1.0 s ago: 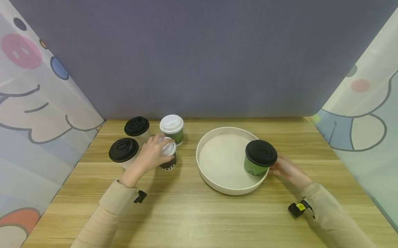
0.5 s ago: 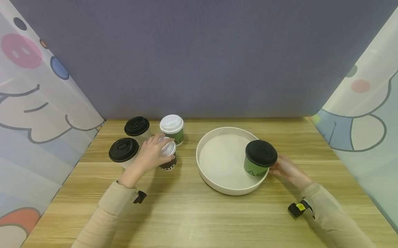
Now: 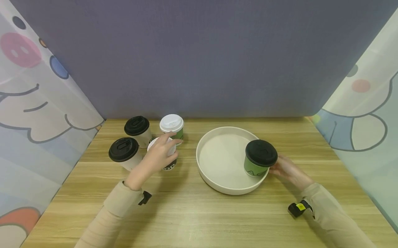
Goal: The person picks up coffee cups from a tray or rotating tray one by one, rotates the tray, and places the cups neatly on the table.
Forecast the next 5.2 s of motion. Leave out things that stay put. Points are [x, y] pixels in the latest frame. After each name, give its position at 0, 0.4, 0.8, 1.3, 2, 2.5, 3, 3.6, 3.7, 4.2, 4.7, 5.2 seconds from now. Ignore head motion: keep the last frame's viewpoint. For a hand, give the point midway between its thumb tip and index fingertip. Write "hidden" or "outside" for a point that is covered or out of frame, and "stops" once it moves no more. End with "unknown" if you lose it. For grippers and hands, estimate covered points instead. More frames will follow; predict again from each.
left hand: [179, 148] [194, 155] [211, 161] [229, 170] [245, 183] [249, 190] [249, 192] [248, 193] [248, 193] [246, 194] [238, 195] [229, 194]

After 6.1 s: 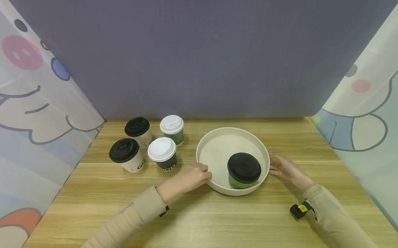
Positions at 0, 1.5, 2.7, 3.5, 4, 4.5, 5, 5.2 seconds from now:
green coffee cup with black lid: [244, 172] [244, 172] [244, 172] [244, 172] [235, 173] stops
left hand: [209, 183] [200, 174] [211, 166] [233, 163] [245, 171] [249, 178] stops

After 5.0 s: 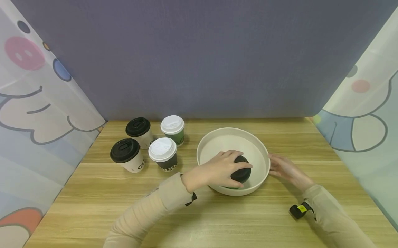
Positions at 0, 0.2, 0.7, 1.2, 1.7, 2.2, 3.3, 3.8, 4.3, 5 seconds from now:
green coffee cup with black lid: [235, 172] [235, 171] [235, 172] [232, 167] [221, 162] [205, 160] [169, 168] [156, 172] [145, 174] [143, 176]
left hand: [250, 180] [249, 180] [248, 180] [244, 174] [232, 169] [215, 166] [178, 173] [162, 174] [149, 175] [148, 176]

